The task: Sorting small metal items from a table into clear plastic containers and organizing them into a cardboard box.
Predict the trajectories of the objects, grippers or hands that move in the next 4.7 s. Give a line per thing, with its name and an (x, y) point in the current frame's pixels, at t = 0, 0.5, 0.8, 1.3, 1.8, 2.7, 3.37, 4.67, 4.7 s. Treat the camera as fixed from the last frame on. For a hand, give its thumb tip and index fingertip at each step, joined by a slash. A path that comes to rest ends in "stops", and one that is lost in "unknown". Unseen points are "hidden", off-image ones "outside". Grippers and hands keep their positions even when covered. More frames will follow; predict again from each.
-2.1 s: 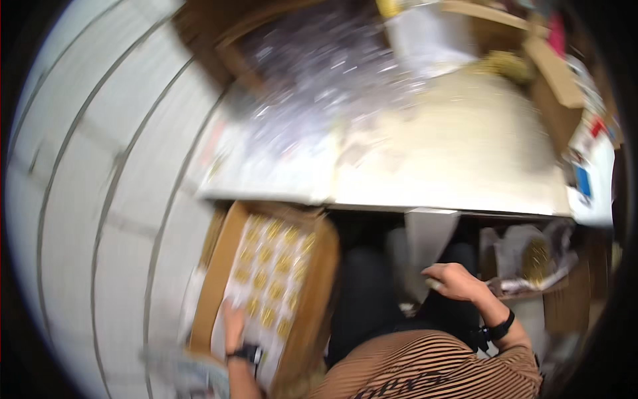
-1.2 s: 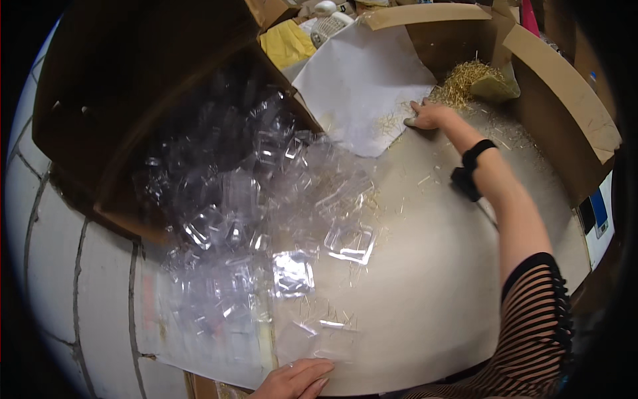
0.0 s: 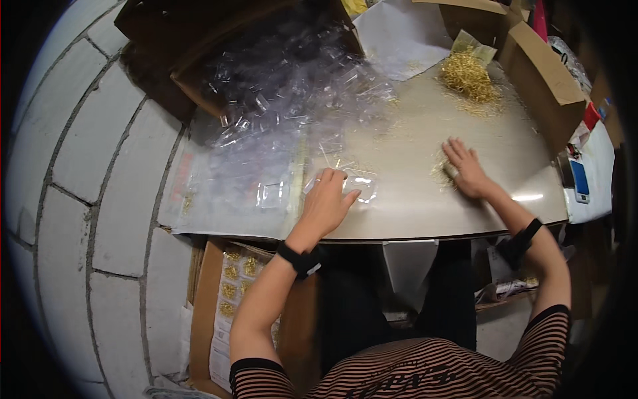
clear plastic container: (360, 188) (374, 198) (372, 196) (374, 298) (374, 304) (404, 305) (395, 300) (404, 298) (405, 298)
small pile of gold pins: (444, 172) (437, 189) (413, 194) (424, 196) (424, 196) (404, 301) (395, 300) (404, 299) (405, 298)
left hand: (354, 192)/(345, 179) (363, 191)/(350, 183) (365, 200)/(357, 201) (368, 278)/(378, 272) (363, 287)/(375, 288) (392, 281)/(407, 286) (390, 288)/(397, 284) (393, 277)/(406, 283) (393, 277)/(406, 282)
right hand: (444, 166)/(444, 144) (441, 178)/(450, 156) (416, 190)/(417, 170) (403, 264)/(402, 259) (451, 185)/(455, 169) (430, 303)/(422, 292) (401, 162)/(403, 147) (401, 228)/(396, 207) (402, 237)/(397, 215)

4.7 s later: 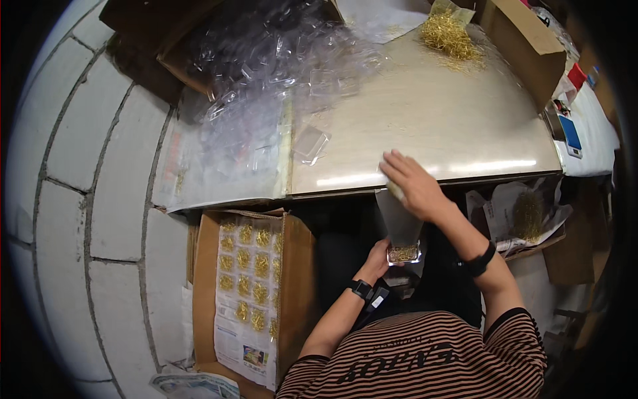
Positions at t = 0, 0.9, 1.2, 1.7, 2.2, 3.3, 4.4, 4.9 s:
clear plastic container: (404, 254) (405, 267) (399, 253) (407, 255) (413, 249) (401, 251) (399, 240) (399, 239)
small pile of gold pins: (404, 253) (407, 267) (398, 256) (407, 256) (413, 250) (399, 254) (392, 249) (401, 241)
left hand: (390, 233)/(403, 238) (390, 242)/(407, 248) (379, 231)/(400, 235) (391, 233)/(409, 239) (394, 228)/(412, 229) (383, 227)/(404, 231) (385, 228)/(395, 224) (391, 231)/(394, 224)
right hand: (393, 185)/(386, 164) (408, 244)/(405, 240) (409, 251)/(404, 242) (416, 238)/(415, 236) (423, 234)/(422, 227) (404, 246)/(399, 235) (402, 263)/(397, 237) (433, 232)/(431, 219)

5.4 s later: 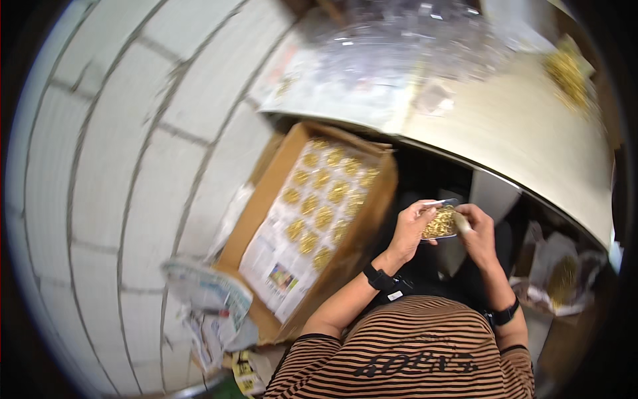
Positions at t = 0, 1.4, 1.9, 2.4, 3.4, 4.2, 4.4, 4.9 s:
clear plastic container: (434, 100) (434, 100) (434, 100) (434, 100) (434, 100) (437, 106) (440, 108) (460, 110)
large clump of gold pins: (566, 75) (566, 75) (566, 75) (566, 75) (566, 75) (566, 75) (566, 75) (562, 90)
yellowish cloth-wrapped magnet: (575, 52) (575, 52) (575, 52) (575, 52) (575, 52) (575, 52) (575, 52) (592, 100)
left hand: (429, 208)/(436, 204) (295, 203)/(299, 192) (305, 195)/(304, 193) (304, 198)/(301, 194) (288, 187)/(286, 191) (433, 122)/(437, 100) (439, 119)/(442, 97) (458, 119)/(439, 87)
right hand: (459, 217)/(456, 214) (450, 233)/(444, 224) (442, 242)/(437, 236) (439, 241)/(434, 234) (452, 232)/(449, 221) (586, 129)/(586, 121) (572, 147)/(572, 133) unknown

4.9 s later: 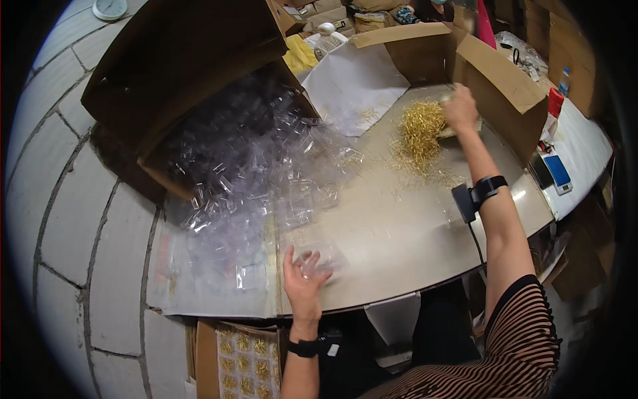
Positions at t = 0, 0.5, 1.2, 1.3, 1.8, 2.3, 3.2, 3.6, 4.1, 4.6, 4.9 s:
clear plastic container: (319, 262) (327, 273) (332, 278) (331, 280) (332, 282) (339, 277) (312, 273) (315, 273) (319, 271) (323, 267) (317, 273)
large clump of gold pins: (421, 130) (417, 130) (384, 135) (381, 135) (387, 115) (437, 154) (413, 103) (408, 68) (432, 71) (449, 57) (433, 67)
yellowish cloth-wrapped magnet: (456, 118) (450, 105) (403, 153) (401, 146) (408, 136) (474, 169) (448, 122) (438, 102) (458, 94) (476, 93) (468, 74)
left hand: (321, 274)/(290, 249) (332, 291)/(313, 267) (325, 277)/(316, 262) (320, 279)/(304, 261) (323, 277)/(315, 266) (323, 270)/(319, 268) (296, 269)/(299, 265) stops
right hand: (444, 97)/(453, 86) (467, 101)/(456, 116) (428, 121)/(424, 148) (418, 122)/(408, 144) (416, 121)/(417, 121) (473, 148)/(466, 149) (450, 120)/(445, 116) (444, 99)/(441, 93) (459, 87)/(457, 77) (470, 81)/(471, 71) (471, 80)/(470, 71)

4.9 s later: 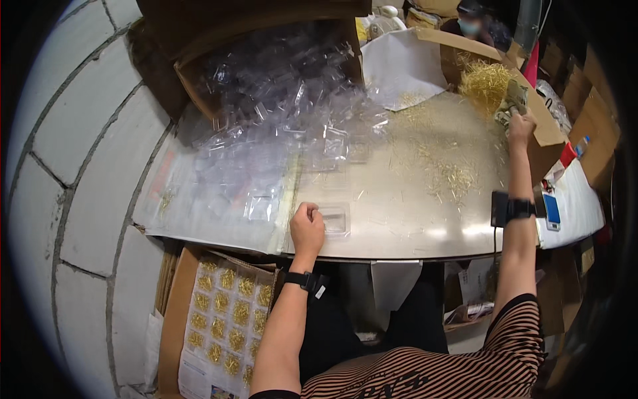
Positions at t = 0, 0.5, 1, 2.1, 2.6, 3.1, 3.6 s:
clear plastic container: (332, 220) (334, 220) (331, 219) (327, 222) (330, 221) (326, 223) (317, 230)
large clump of gold pins: (485, 85) (502, 89) (494, 92) (488, 90) (500, 89) (498, 81) (479, 112)
yellowish cloth-wrapped magnet: (513, 103) (522, 121) (508, 127) (500, 119) (507, 125) (508, 110) (492, 119)
left hand: (315, 209)/(317, 207) (313, 212)/(316, 210) (314, 212)/(317, 210) (310, 215)/(313, 212) (313, 213)/(315, 211) (311, 214)/(314, 212) (303, 222)/(302, 210)
right hand: (514, 108)/(516, 101) (514, 115)/(517, 109) (516, 121)/(520, 119) (506, 119)/(507, 115) (511, 121)/(512, 117) (513, 109)/(514, 105) (506, 126)/(504, 123)

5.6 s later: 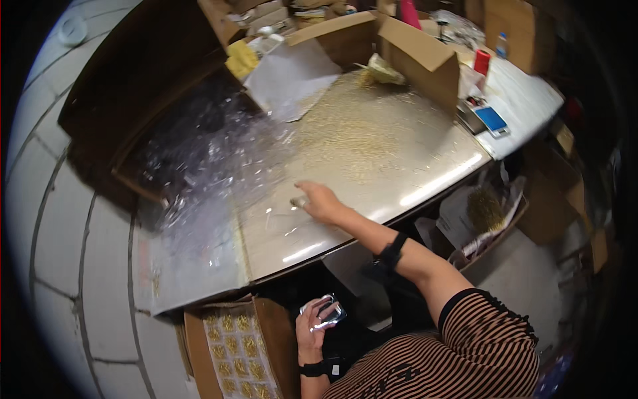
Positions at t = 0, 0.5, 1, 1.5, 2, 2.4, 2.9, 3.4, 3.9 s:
clear plastic container: (325, 313) (349, 312) (373, 301) (373, 299) (375, 297) (375, 298) (372, 304) (357, 308) (366, 306)
scattered gold pins: (361, 140) (361, 140) (343, 192) (342, 218) (373, 296) (375, 297) (371, 304) (356, 308) (365, 308)
left hand: (306, 303)/(319, 298) (333, 303)/(345, 301) (351, 284)/(365, 280) (356, 287)/(371, 284) (358, 287)/(371, 282) (359, 289)/(371, 284) (357, 290)/(372, 289) (339, 297)/(356, 293) (347, 301)/(358, 293)
right hand: (303, 204)/(302, 193) (407, 170)/(414, 148) (341, 245)/(341, 221) (349, 227)/(343, 213) (348, 243)/(337, 231) (353, 250)/(341, 235) (389, 288)/(377, 280) (373, 307)/(361, 289) (375, 314)/(365, 284)

